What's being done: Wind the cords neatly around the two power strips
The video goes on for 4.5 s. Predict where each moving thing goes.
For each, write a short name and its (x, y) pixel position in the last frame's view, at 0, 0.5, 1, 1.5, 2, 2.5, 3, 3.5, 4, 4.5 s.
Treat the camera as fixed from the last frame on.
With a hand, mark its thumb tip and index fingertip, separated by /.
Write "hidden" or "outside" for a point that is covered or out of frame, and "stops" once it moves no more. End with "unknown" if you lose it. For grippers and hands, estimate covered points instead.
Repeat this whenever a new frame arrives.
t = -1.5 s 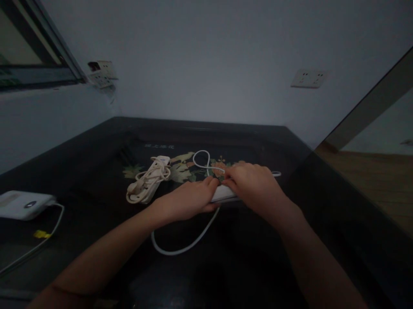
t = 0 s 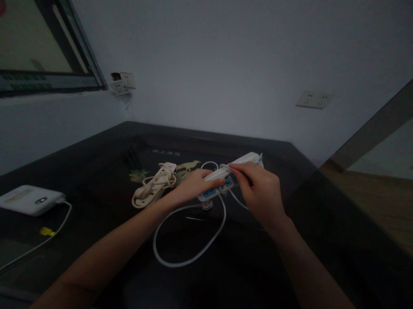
white power strip with blue sockets and cord: (228, 174) (232, 193) (229, 182) (220, 160) (220, 160) (220, 159) (208, 153) (209, 152) (222, 158) (221, 164)
left hand: (223, 181)/(217, 185) (234, 207)/(228, 198) (219, 190)/(218, 186) (215, 163)/(220, 165) (218, 167)/(223, 170) (208, 154)/(228, 168) (199, 147)/(220, 156) (203, 153)/(214, 157) (223, 174)/(227, 161) (224, 190)/(232, 169)
right hand: (235, 170)/(227, 168) (240, 168)/(233, 170) (219, 187)/(211, 184) (227, 173)/(219, 164) (227, 171)/(221, 165) (232, 177)/(217, 167) (232, 174)/(229, 161) (215, 180)/(222, 156) (223, 177)/(234, 155) (224, 181)/(235, 160)

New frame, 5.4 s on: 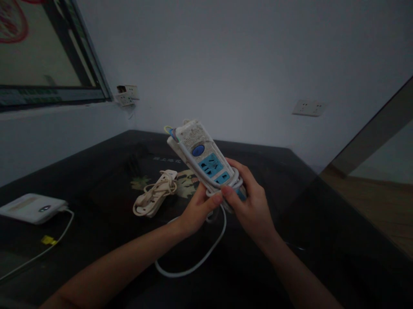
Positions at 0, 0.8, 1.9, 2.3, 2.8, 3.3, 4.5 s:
white power strip with blue sockets and cord: (214, 170) (266, 149) (234, 221) (215, 235) (198, 236) (235, 176) (253, 161)
left hand: (221, 193)/(223, 175) (220, 188)/(220, 196) (222, 222)/(207, 212) (221, 220)/(207, 214) (219, 204)/(207, 207) (231, 196)/(232, 206) (218, 196)/(216, 198)
right hand: (221, 186)/(224, 163) (278, 157)/(276, 151) (232, 227)/(230, 211) (223, 256)/(214, 215) (213, 267)/(214, 203) (233, 205)/(252, 160) (254, 168)/(262, 157)

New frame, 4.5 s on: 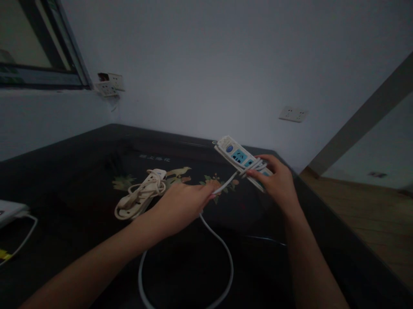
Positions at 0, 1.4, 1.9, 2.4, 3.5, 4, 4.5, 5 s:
white power strip with blue sockets and cord: (246, 162) (184, 270) (240, 170) (260, 153) (223, 234) (202, 258) (195, 245) (269, 157)
left hand: (211, 197)/(208, 199) (210, 205)/(202, 213) unknown
right hand: (246, 170)/(254, 159) (224, 308)/(208, 203) (277, 216)/(249, 160) (268, 159)/(265, 148) (228, 249)/(214, 223) (221, 280)/(199, 232) (226, 276)/(213, 197) (307, 204)/(272, 155)

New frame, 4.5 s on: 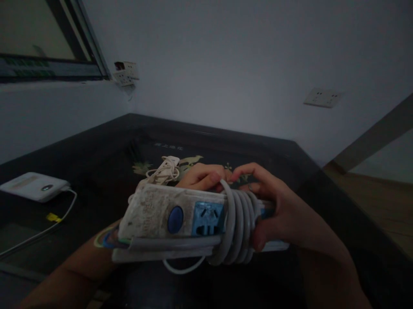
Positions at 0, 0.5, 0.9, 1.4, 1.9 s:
white power strip with blue sockets and cord: (210, 225) (297, 139) (280, 141) (258, 157) (240, 217)
left hand: (226, 176)/(218, 193) (232, 175)/(230, 190) (232, 175)/(226, 189) (228, 179)/(219, 185) (237, 209)/(215, 208)
right hand: (242, 257)/(229, 182) (349, 191)/(301, 137) (289, 156)/(295, 132) (262, 168)/(264, 144) (243, 228)/(231, 197)

